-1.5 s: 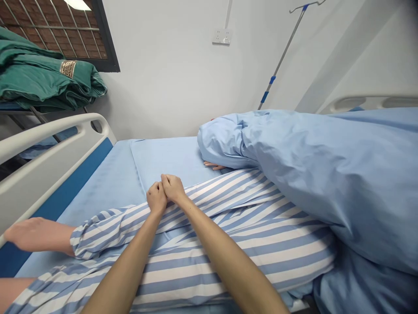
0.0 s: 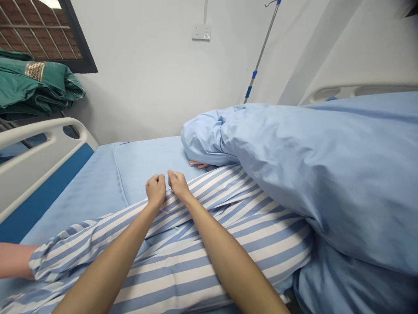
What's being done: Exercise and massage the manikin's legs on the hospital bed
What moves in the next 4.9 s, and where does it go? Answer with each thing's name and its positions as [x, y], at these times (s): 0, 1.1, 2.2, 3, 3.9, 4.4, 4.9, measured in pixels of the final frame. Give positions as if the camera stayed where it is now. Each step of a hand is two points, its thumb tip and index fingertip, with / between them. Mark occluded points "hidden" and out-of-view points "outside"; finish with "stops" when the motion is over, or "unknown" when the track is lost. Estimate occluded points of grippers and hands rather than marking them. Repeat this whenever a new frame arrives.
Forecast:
left hand: [162, 176]/[163, 185] [180, 169]/[186, 174] unknown
right hand: [169, 170]/[171, 182] [186, 163]/[188, 172] [200, 158]/[198, 167] [220, 152]/[217, 159] [214, 157]/[214, 163] [119, 178]/[122, 190] [72, 215]/[75, 227]

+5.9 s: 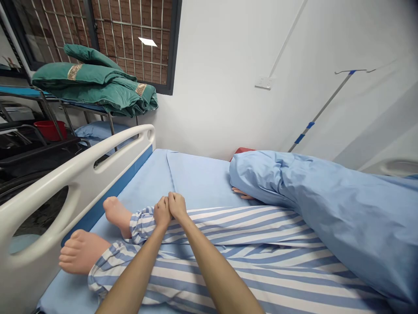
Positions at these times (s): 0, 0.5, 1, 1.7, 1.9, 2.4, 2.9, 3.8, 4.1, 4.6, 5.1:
left hand: [167, 198]/[170, 205] [172, 195]/[174, 202] [177, 196]/[178, 203] [185, 193]/[186, 200] [189, 188]/[190, 196] [190, 195]/[190, 203] [198, 194]/[198, 202] [205, 197]/[206, 204] [209, 190]/[213, 197] [215, 195]/[216, 201] [220, 192]/[223, 199]
right hand: [171, 192]/[170, 203] [178, 193]/[174, 203] [182, 191]/[180, 201] [189, 192]/[185, 202] [194, 191]/[191, 200] [193, 191]/[191, 200] [204, 192]/[201, 202] [211, 193]/[208, 203] [219, 191]/[217, 200] [220, 190]/[218, 199] [232, 191]/[229, 201]

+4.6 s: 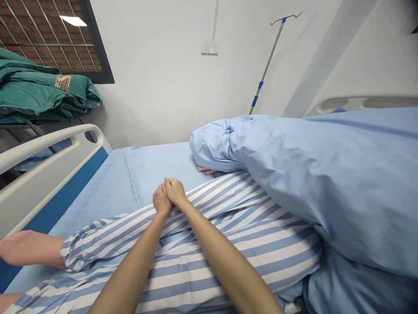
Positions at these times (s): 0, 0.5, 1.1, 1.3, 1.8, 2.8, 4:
left hand: [165, 185]/[170, 190] [170, 179]/[175, 186] [178, 181]/[181, 189] [179, 181]/[182, 189] [186, 176]/[190, 182] [202, 171]/[206, 177] unknown
right hand: [167, 178]/[167, 189] [178, 175]/[179, 186] [179, 177]/[178, 185] [184, 176]/[183, 186] [192, 170]/[191, 180] [207, 165]/[206, 173] [219, 162]/[216, 170]

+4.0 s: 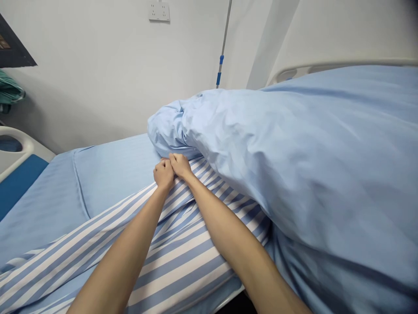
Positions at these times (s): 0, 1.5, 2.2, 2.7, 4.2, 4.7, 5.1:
right hand: [169, 153]/[169, 163] [178, 152]/[179, 160] [2, 242]/[14, 256] [7, 237]/[9, 253] [57, 212]/[62, 225] [71, 204]/[73, 218] [79, 204]/[86, 213]

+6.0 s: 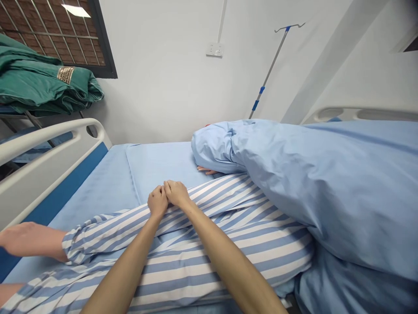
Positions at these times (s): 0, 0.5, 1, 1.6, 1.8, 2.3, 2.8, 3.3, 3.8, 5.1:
left hand: [163, 187]/[164, 195] [172, 179]/[174, 187] [181, 181]/[183, 189] [190, 173]/[194, 179] [192, 175]/[195, 181] [203, 171]/[206, 177] [209, 172]/[211, 179] [217, 164]/[220, 170] [222, 169]/[224, 174] outside
right hand: [166, 183]/[166, 190] [182, 175]/[179, 186] [183, 175]/[181, 183] [198, 171]/[195, 180] [196, 172]/[193, 180] [210, 166]/[208, 175] [212, 167]/[209, 174] [223, 163]/[220, 171] [228, 162]/[224, 169] [111, 265]/[116, 257]

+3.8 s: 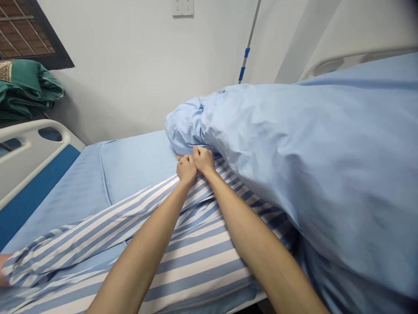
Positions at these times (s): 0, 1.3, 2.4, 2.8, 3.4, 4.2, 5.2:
right hand: [195, 147]/[194, 156] [36, 298]/[49, 285] outside/[41, 300] [12, 312]/[48, 292] [15, 313]/[49, 293] outside/[44, 293] unknown

